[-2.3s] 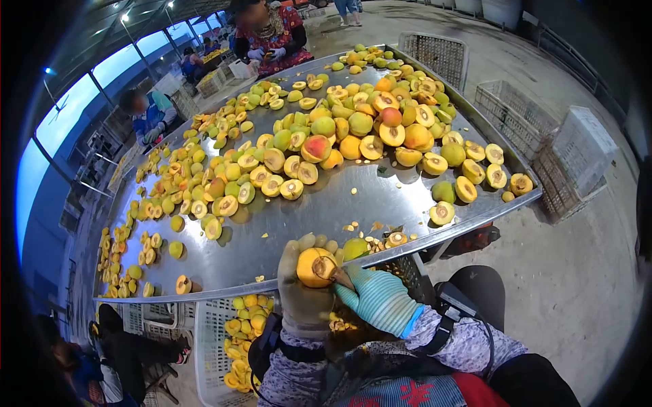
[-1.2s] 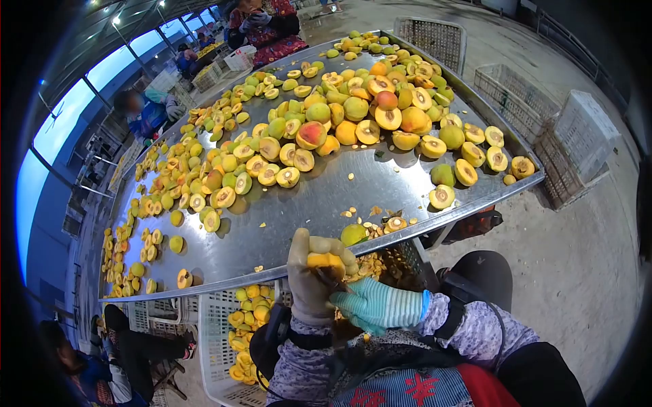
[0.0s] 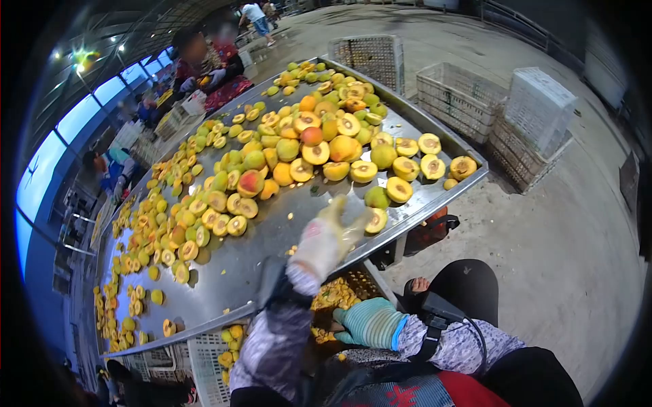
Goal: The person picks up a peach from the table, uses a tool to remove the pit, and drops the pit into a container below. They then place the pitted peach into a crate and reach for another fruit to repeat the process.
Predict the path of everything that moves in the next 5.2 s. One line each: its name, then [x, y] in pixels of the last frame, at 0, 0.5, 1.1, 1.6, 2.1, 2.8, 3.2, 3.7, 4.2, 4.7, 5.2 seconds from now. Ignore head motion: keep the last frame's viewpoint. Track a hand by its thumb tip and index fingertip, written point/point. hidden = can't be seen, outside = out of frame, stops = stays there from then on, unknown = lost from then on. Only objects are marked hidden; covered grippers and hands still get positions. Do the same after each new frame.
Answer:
pitting tool with metal loop: hidden [324, 276] [285, 303] [286, 309] [286, 315] [290, 324] [282, 326] [294, 325] [294, 334] [319, 311] [306, 308]
pale green-yellow peach half: [374, 220] [296, 253] [260, 294] [258, 301] [260, 305] [268, 312] [262, 317] [271, 312] [266, 319] hidden hidden
red-blushed peach half: [251, 183] [251, 183] [251, 183] [251, 183] [251, 183] [251, 183] [251, 183] [251, 183] [251, 183] [251, 183] [268, 207]
orange peach half: [268, 189] [268, 189] [268, 189] [268, 189] [268, 189] [268, 189] [268, 189] [268, 189] [268, 189] [268, 189] [287, 210]
left hand: [362, 219]/[341, 208] [296, 243]/[296, 232] [232, 279]/[253, 270] [228, 285]/[253, 289] [230, 293]/[253, 297] [241, 295]/[271, 306] [231, 291]/[255, 317] [238, 293]/[277, 303] [241, 295]/[262, 325] [192, 272]/[192, 274] [276, 205]/[261, 196]
right hand: [339, 336]/[347, 324] [325, 294]/[332, 282] [284, 315]/[290, 301] [281, 321]/[288, 307] [282, 326]/[286, 312] [287, 337]/[295, 327] [282, 341]/[288, 338] [286, 340]/[295, 335] [292, 351]/[284, 339] [321, 314]/[332, 308] [320, 320]/[327, 310]

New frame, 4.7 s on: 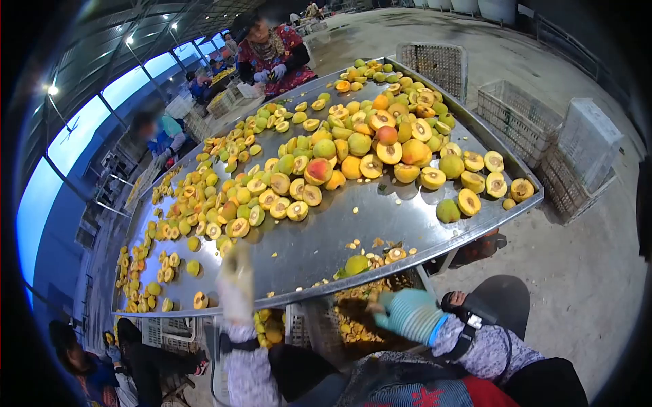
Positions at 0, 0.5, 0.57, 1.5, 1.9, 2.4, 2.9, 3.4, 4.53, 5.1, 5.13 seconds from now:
pitting tool with metal loop: [374, 307] [363, 303] [361, 303] [338, 293] [341, 298] [333, 302] [350, 315] [345, 316] hidden hidden hidden
red-blushed peach half: [318, 171] [335, 197] [327, 206] [323, 279] [326, 283] [327, 289] [342, 298] [339, 299] [335, 291] [299, 308] [290, 311]
orange peach half: [334, 179] [355, 202] [359, 210] [364, 215] stops
left hand: [248, 250]/[245, 252] [346, 197]/[330, 185] [336, 202]/[324, 193] [296, 269]/[312, 253] [306, 275]/[316, 261] [295, 263]/[329, 270] [324, 273]/[346, 280] [319, 276]/[348, 284] [319, 284]/[329, 271] [262, 298]/[282, 282] [255, 300]/[276, 285]
right hand: [377, 311]/[386, 306] [375, 316]/[381, 308] [373, 317]/[379, 306] [331, 304]/[338, 295] [334, 311]/[334, 313] [335, 320]/[344, 332] [341, 326]/[346, 323] [339, 332]/[347, 338] [351, 332]/[352, 325] [388, 320]/[400, 311] [389, 320]/[402, 311]

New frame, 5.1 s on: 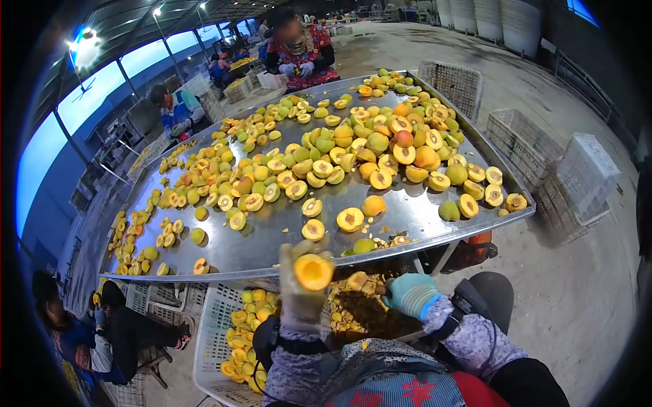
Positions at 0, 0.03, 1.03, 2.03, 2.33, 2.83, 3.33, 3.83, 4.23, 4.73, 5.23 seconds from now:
pitting tool with metal loop: hidden hidden [382, 245] [354, 272] [353, 274] [351, 281] [346, 283] [368, 299] [368, 272] [356, 256] [350, 268]
large yellow peach half: [349, 219] [349, 219] [361, 238] [342, 256] [344, 258] [345, 263] [344, 263] hidden hidden hidden hidden
yellow peach half: [313, 230] [313, 230] [313, 230] [313, 230] [313, 230] [313, 230] [313, 230] [313, 230] [324, 231] [339, 244] [339, 251]
left hand: [282, 256]/[301, 245] [274, 258]/[294, 248] [357, 219]/[351, 210] [311, 230]/[341, 235] [313, 228]/[346, 237] [316, 232]/[347, 247] [324, 227]/[347, 246] [249, 257]/[244, 256] [329, 220]/[326, 220] [345, 239]/[343, 226] [315, 227]/[342, 235]
right hand: [387, 301]/[399, 294] [388, 301]/[400, 295] [376, 252]/[383, 247] [348, 277]/[357, 276] [344, 280]/[351, 278] [345, 290]/[345, 286] [348, 301]/[355, 317] [372, 306]/[385, 301] [364, 279]/[373, 274] [352, 265]/[359, 259] [344, 277]/[349, 274]

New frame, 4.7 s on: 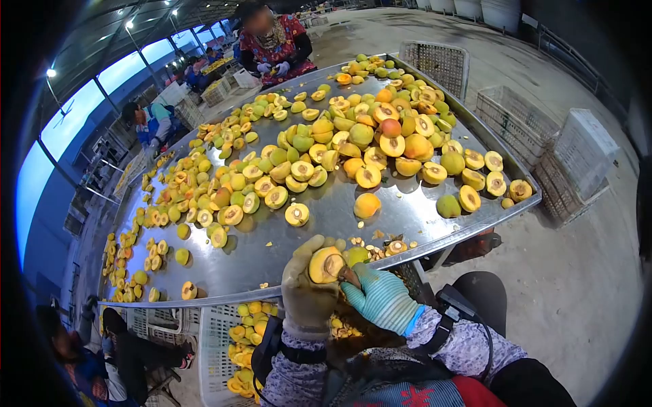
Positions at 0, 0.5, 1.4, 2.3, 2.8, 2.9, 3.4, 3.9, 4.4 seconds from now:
pitting tool with metal loop: [346, 275] [341, 288] [345, 300] [342, 304] [341, 307] [348, 324] [360, 309] [373, 277] [351, 283]
yellow peach half: [326, 265] [323, 275] [337, 286] [337, 293] [334, 298] [311, 292] hidden hidden hidden
pale yellow peach half: [296, 214] [296, 214] [296, 214] [296, 214] [296, 214] [296, 214] [296, 214] [319, 215] [329, 274]
left hand: [332, 260]/[327, 244] [293, 253]/[326, 257] [305, 258]/[340, 267] [314, 259]/[339, 278] [315, 259]/[340, 273] [301, 259]/[323, 269] [208, 309]/[202, 307] [325, 209]/[315, 195] [281, 249]/[314, 233]
right hand: [343, 287]/[350, 277] [336, 299]/[341, 294] [335, 309]/[341, 306] [342, 318]/[352, 339] [340, 324]/[348, 345] [348, 339]/[358, 345] [362, 319]/[375, 308] [366, 287]/[376, 279] [349, 293]/[357, 279]

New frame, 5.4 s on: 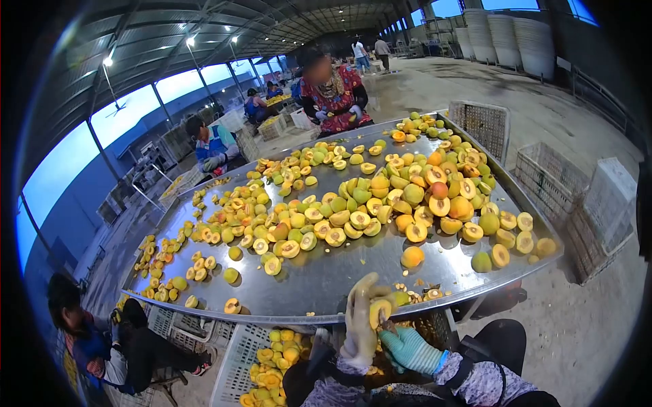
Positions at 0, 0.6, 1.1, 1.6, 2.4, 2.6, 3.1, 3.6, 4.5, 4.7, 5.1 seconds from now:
pitting tool with metal loop: [386, 326] [383, 338] [389, 342] [406, 345] [427, 308] [411, 305] [391, 321] [383, 332] [398, 323] [393, 328] [386, 328]
pale yellow peach half: [380, 312] [386, 327] [392, 326] [305, 338] [278, 360] stops
orange peach half: [412, 257] [412, 257] [412, 257] [412, 257] [411, 260] [393, 285] [386, 305] [386, 314] [380, 305] [379, 306] [390, 307]
left hand: [361, 288]/[380, 285] [378, 297]/[397, 323] [376, 297]/[400, 312] [291, 319]/[304, 311] [412, 255]/[413, 247] [384, 277]/[391, 266] [366, 282]/[382, 287] [378, 291]/[394, 291] [393, 305]/[387, 284] [377, 295]/[376, 278] [378, 294]/[378, 276]
right hand: [379, 335]/[378, 345] [381, 348]/[388, 368] [388, 357]/[386, 364] [406, 348]/[417, 345] [422, 320]/[425, 312] [407, 315]/[417, 309] [385, 330]/[393, 325] [382, 345]/[385, 353] [393, 331]/[396, 328] [388, 339]/[391, 333] [383, 341]/[381, 353]

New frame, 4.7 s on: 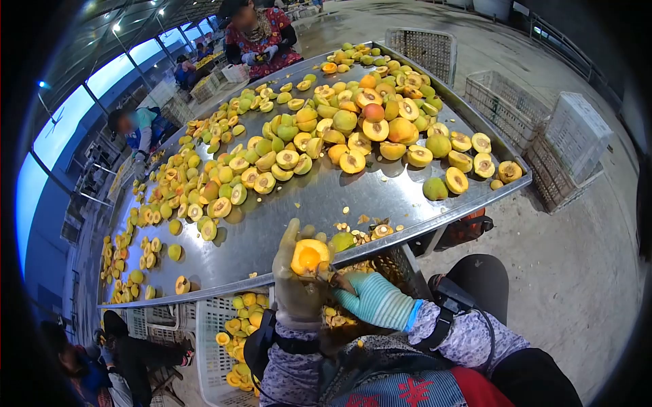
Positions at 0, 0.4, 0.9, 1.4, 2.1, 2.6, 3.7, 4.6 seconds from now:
pitting tool with metal loop: [338, 280] [328, 281] [344, 284] [344, 265] [330, 285] [333, 294] [347, 289] [345, 250]
orange peach half: [310, 257] [323, 258] [322, 257] [326, 256] [310, 263] [313, 266] hidden hidden
golden peach half: [352, 162] [352, 162] [352, 162] [352, 162] [352, 162] [352, 162] [352, 162] [323, 234]
left hand: [303, 245]/[302, 223] [303, 244]/[303, 221] [305, 246]/[306, 218] [327, 250]/[320, 227] [272, 245]/[298, 240] [274, 247]/[303, 249] [268, 208]/[262, 194] [340, 244]/[320, 218]
right hand: [333, 294]/[338, 285] [327, 299]/[331, 311] [343, 301]/[350, 291] [339, 278]/[348, 270] [326, 303]/[331, 290] [325, 306]/[325, 298] [357, 301]/[365, 285] [345, 261]/[348, 250]

